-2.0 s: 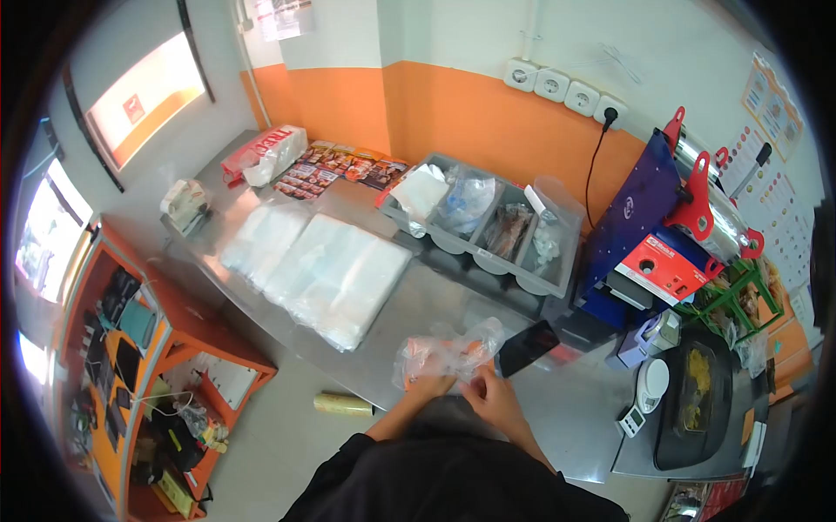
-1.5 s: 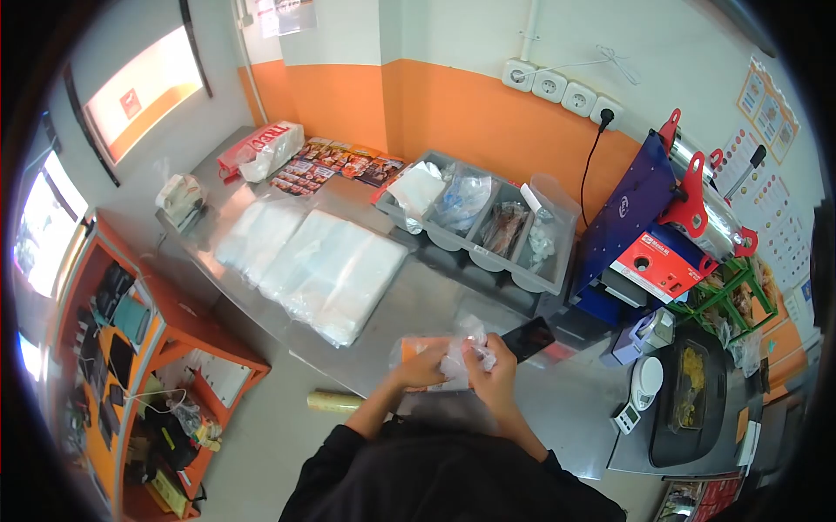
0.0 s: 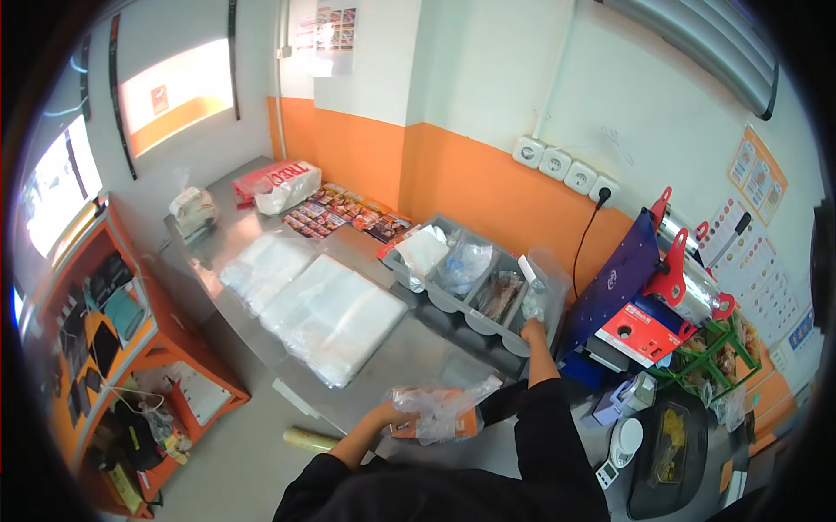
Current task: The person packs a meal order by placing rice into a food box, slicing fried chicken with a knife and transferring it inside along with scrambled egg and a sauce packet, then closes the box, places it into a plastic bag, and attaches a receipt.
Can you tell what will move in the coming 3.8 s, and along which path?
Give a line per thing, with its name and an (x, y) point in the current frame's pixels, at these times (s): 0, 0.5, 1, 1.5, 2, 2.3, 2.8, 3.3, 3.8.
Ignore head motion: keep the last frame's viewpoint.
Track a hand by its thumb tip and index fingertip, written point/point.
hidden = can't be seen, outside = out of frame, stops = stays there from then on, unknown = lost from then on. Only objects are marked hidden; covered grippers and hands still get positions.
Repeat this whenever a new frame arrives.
thin plastic tie: hidden (521, 330) (531, 332) (493, 372) (445, 416) (440, 416) stops
right hand: (520, 328)/(526, 326) (524, 318)/(523, 320) (531, 316)/(533, 317) (444, 410)/(446, 401) (445, 420)/(441, 416) (438, 421)/(434, 417) stops

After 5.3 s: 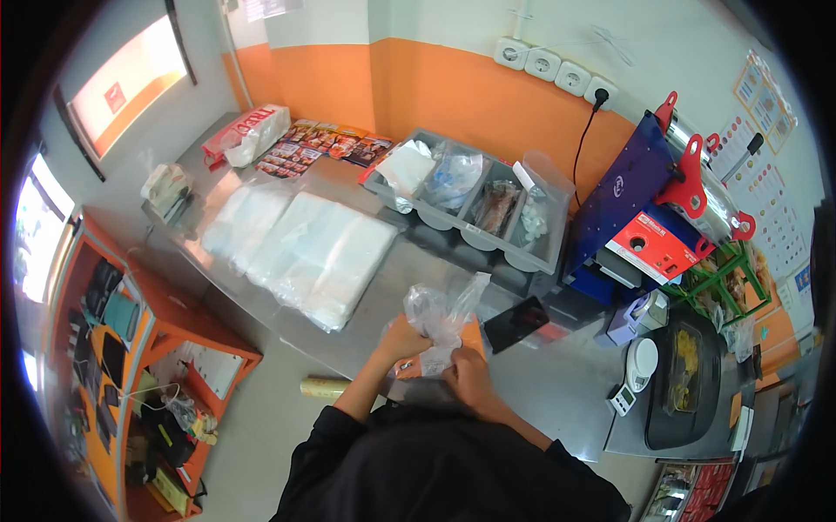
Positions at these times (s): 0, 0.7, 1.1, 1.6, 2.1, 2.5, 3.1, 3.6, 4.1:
clear plastic bag with orange food box: (440, 342) (438, 342) (439, 342) (425, 350) (398, 337) stops
white paper receipt: hidden hidden hidden hidden hidden (47, 377) (47, 377) (47, 369) outside
left hand: (428, 339)/(434, 320) (430, 340)/(434, 324) (434, 341)/(434, 325) (472, 352)/(480, 351) (328, 478)/(328, 477) (288, 473)/(289, 464) (199, 504)/(205, 503) (154, 500)/(162, 503) outside
right hand: (445, 366)/(452, 364) (452, 357)/(446, 349) (449, 370)/(441, 365) (436, 348)/(438, 336) (425, 317)/(425, 309) (217, 435)/(214, 426) (127, 441)/(124, 438) (52, 389)/(51, 380) outside

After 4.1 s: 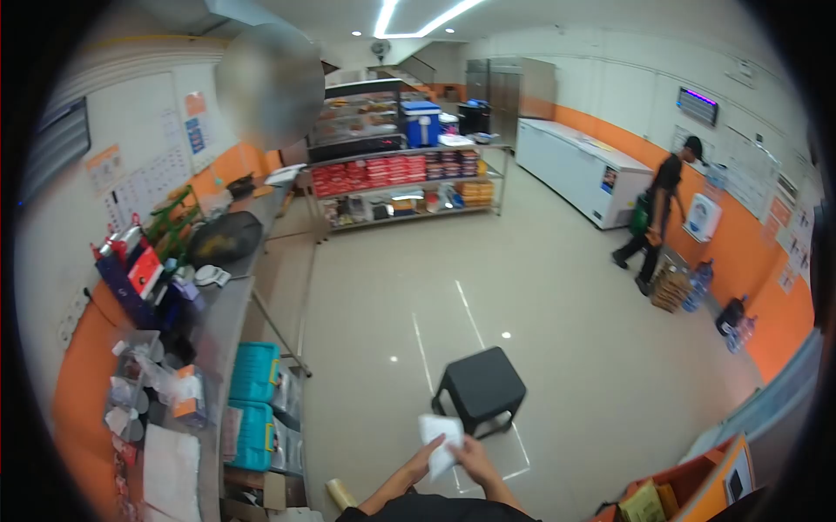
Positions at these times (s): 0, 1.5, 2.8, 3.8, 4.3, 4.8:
white paper receipt: (441, 441) (204, 361) (162, 316) (167, 321) (181, 356) (188, 365)
small piece of clear tape: hidden hidden hidden (166, 317) (175, 355) (176, 377)
left hand: (440, 435)/(454, 436) (199, 366)/(197, 354) (159, 327)/(160, 331) (158, 336)/(157, 339) (181, 366)/(169, 374) (183, 367)/(173, 378)
right hand: (454, 447)/(453, 443) (226, 299)/(227, 302) (194, 294)/(197, 295) (182, 322)/(169, 322) (180, 353)/(173, 353) (179, 380)/(179, 379)

